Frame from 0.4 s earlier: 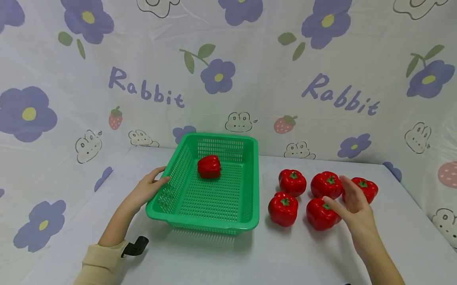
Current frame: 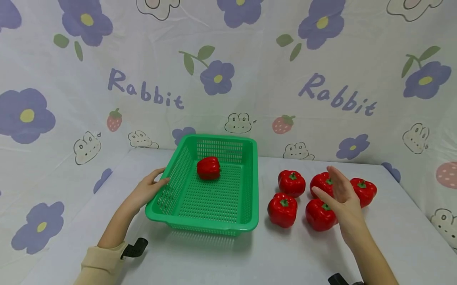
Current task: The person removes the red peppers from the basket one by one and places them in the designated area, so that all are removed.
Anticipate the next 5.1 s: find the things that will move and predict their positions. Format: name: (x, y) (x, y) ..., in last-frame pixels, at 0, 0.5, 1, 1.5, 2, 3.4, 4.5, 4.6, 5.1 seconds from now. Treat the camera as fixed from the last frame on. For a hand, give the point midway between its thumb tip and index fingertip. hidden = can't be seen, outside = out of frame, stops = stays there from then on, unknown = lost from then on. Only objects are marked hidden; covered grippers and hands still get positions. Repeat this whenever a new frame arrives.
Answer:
red bell pepper: (208, 169) (208, 169) (208, 169) (208, 169) (208, 169) (208, 169) (204, 173) (199, 179) (197, 186)
right hand: (320, 173) (303, 164) (282, 154) (262, 143) (241, 134) (216, 146) (210, 154) (207, 156) (210, 172)

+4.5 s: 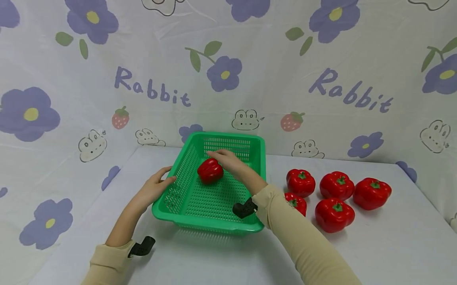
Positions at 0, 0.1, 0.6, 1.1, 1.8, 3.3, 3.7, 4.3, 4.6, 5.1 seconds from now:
red bell pepper: (211, 172) (206, 178) (203, 185) (198, 183) (193, 192) (201, 182) (205, 170) (222, 168) (237, 168) (279, 172)
right hand: (216, 152) (214, 155) (217, 171) (207, 171) (201, 179) (207, 175) (212, 165) (227, 163) (241, 163) (280, 167)

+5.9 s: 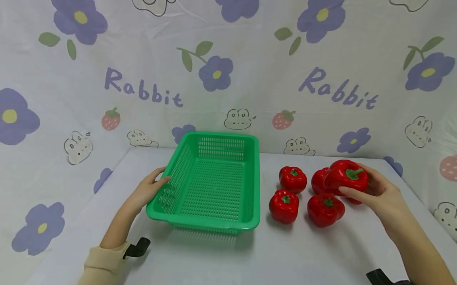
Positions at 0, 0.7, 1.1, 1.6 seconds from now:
red bell pepper: (346, 178) (371, 207) (368, 215) (365, 216)
right hand: (341, 171) (367, 195) (364, 204) (363, 206)

